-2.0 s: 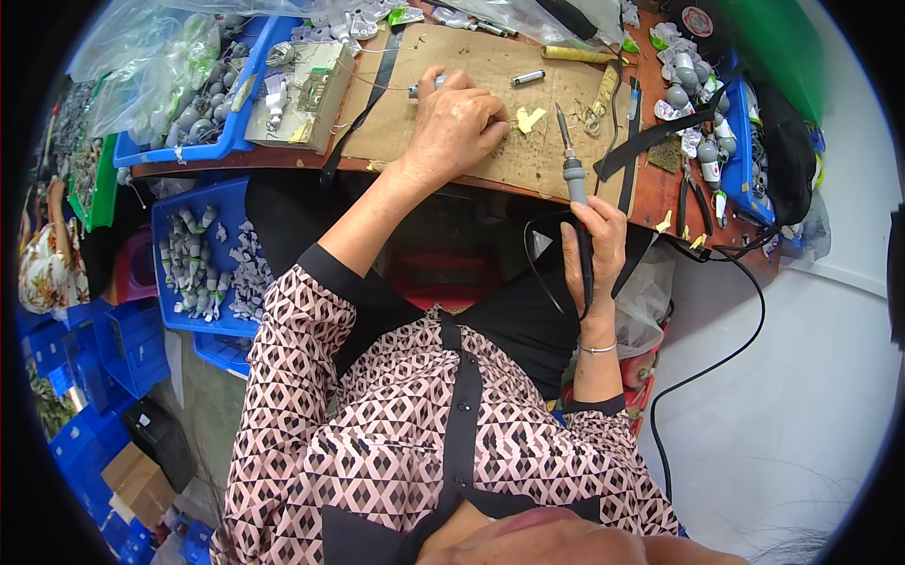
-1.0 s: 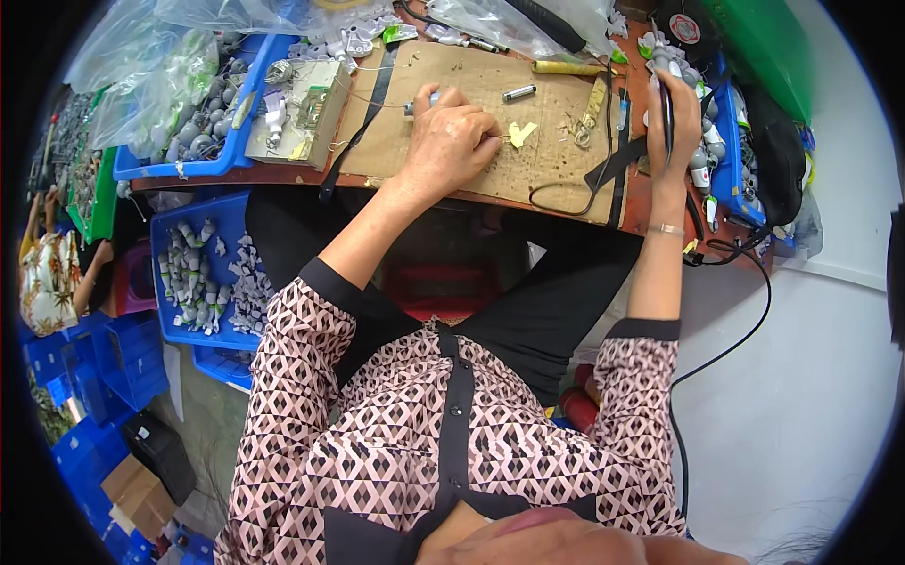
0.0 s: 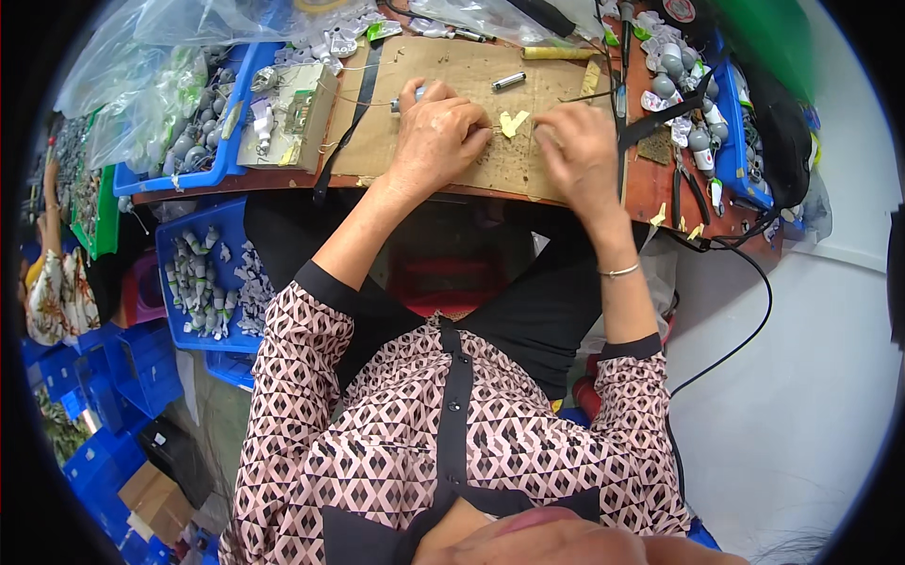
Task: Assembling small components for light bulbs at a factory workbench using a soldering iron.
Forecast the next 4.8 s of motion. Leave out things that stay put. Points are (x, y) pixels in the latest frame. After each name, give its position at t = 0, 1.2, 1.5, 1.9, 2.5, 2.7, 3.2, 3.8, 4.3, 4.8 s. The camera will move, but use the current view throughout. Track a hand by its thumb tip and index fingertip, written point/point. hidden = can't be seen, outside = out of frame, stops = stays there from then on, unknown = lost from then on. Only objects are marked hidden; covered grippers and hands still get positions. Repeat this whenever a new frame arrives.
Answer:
left hand: (484, 131)/(479, 129) (481, 132)/(475, 128) (481, 137)/(474, 131) (475, 137)/(471, 126) (469, 132)/(465, 117) (465, 133)/(458, 121) (469, 132)/(461, 125) (475, 129)/(468, 121) (474, 128)/(474, 117) (477, 129)/(474, 124)
right hand: (543, 132)/(542, 116) (505, 136)/(515, 128) (506, 133)/(515, 127) (507, 128)/(517, 122) (506, 128)/(517, 122) (505, 130)/(515, 121) (506, 126)/(510, 112) (495, 135)/(506, 130) stops

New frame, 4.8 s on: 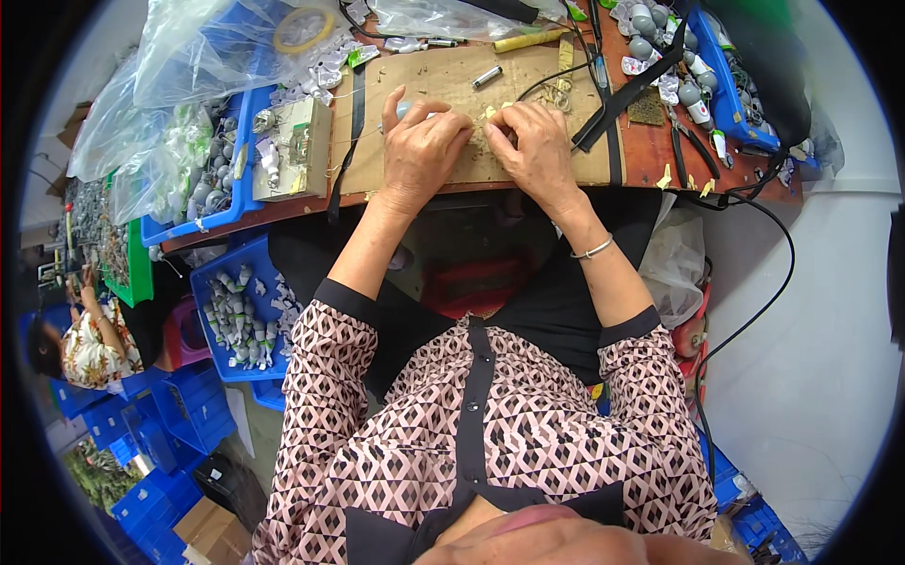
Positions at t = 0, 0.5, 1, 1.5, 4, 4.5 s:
flat blade wrapped in yellow tape: (566, 58) (566, 58) (566, 58) (566, 58) (518, 164) (512, 155)
right hand: (486, 130)/(496, 127) (500, 123)/(505, 115) (500, 124)/(504, 119) (500, 127)/(505, 122) (537, 191)/(545, 186) (531, 186)/(538, 178)

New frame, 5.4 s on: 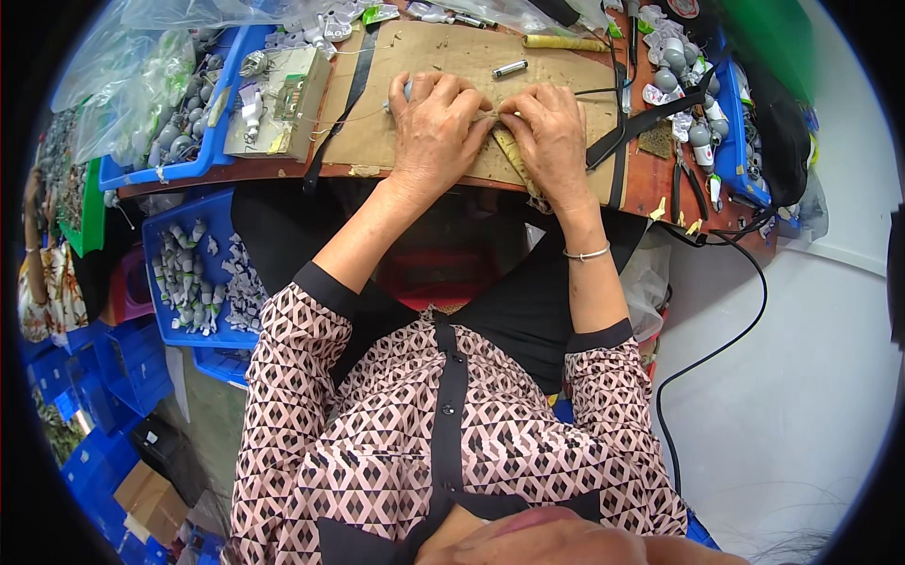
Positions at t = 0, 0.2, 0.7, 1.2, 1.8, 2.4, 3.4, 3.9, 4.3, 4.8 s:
gray and black soldering iron: (632, 8) (632, 8) (632, 8) (632, 8) (632, 8) (632, 8) (632, 8) (632, 8) (633, 6) (683, 99)
right hand: (504, 117)/(507, 109) (501, 119)/(506, 112) (523, 125)/(520, 117) (502, 152)/(511, 127) (500, 152)/(512, 126) (499, 153)/(506, 115) (501, 151)/(511, 114) (584, 58)/(589, 48) (632, 21)/(631, 12) (637, 160)/(660, 141)

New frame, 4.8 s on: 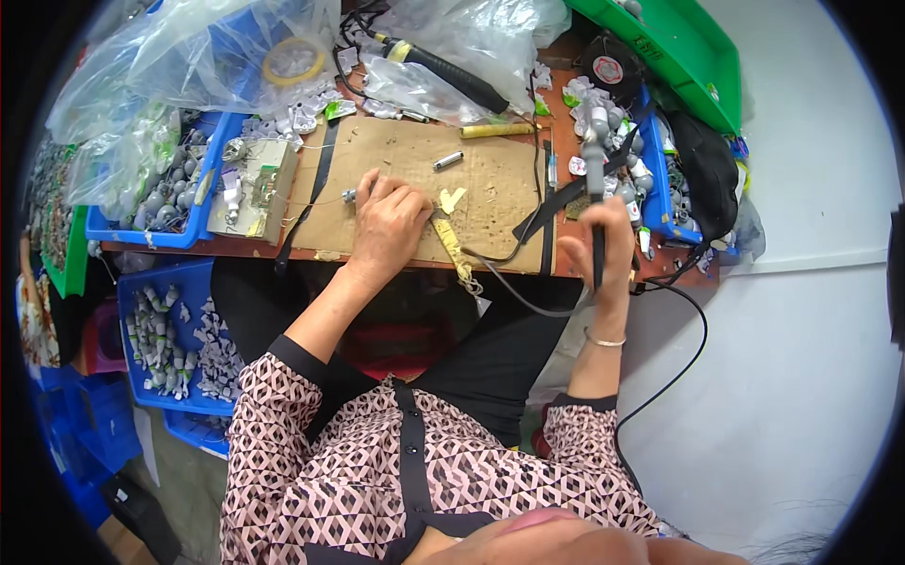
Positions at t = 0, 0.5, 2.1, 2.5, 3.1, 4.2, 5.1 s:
gray and black soldering iron: (595, 172) (496, 189) hidden (408, 159) (498, 206) hidden (480, 266)
small gray light bulb with wires: (356, 194) (367, 190) (380, 184) (377, 185) (366, 187) stops
right hand: (561, 231)/(581, 211) (508, 239)/(519, 224) unknown

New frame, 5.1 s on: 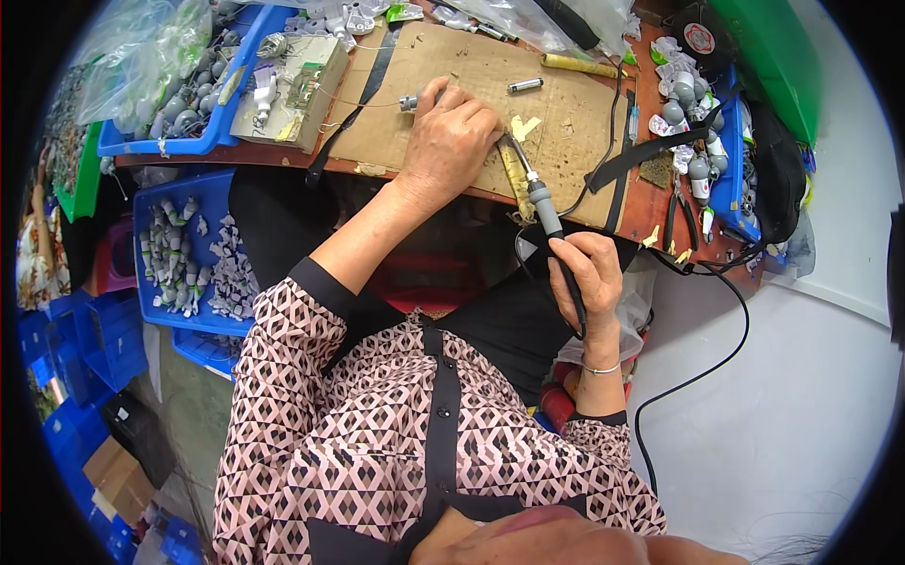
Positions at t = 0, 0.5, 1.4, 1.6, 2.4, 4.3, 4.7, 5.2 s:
gray and black soldering iron: (544, 208) (543, 208) hidden hidden hidden hidden hidden (603, 181)

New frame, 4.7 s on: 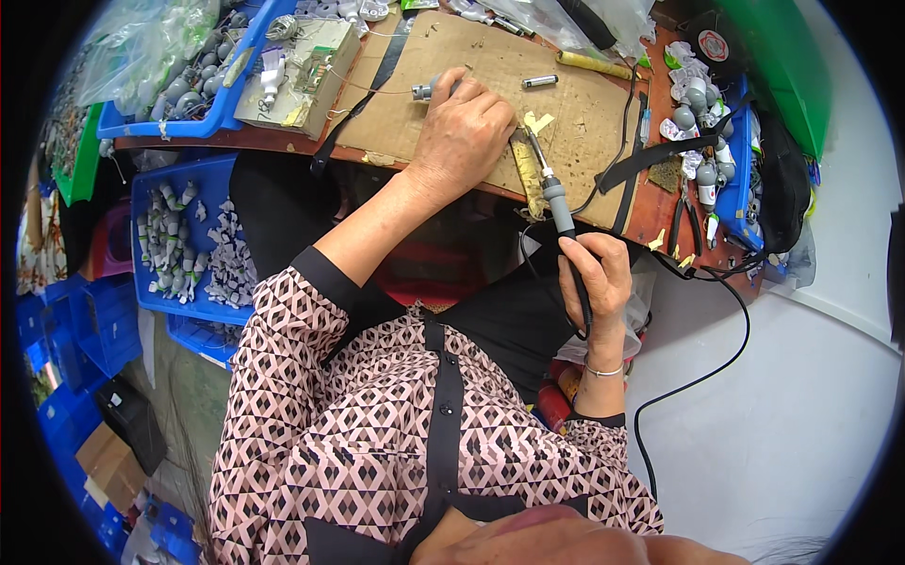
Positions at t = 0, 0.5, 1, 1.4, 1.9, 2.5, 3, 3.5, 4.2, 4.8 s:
gray and black soldering iron: hidden (613, 183) (611, 177) (607, 177) (607, 177) (606, 177) (604, 176) (604, 176) (587, 192) (570, 206)

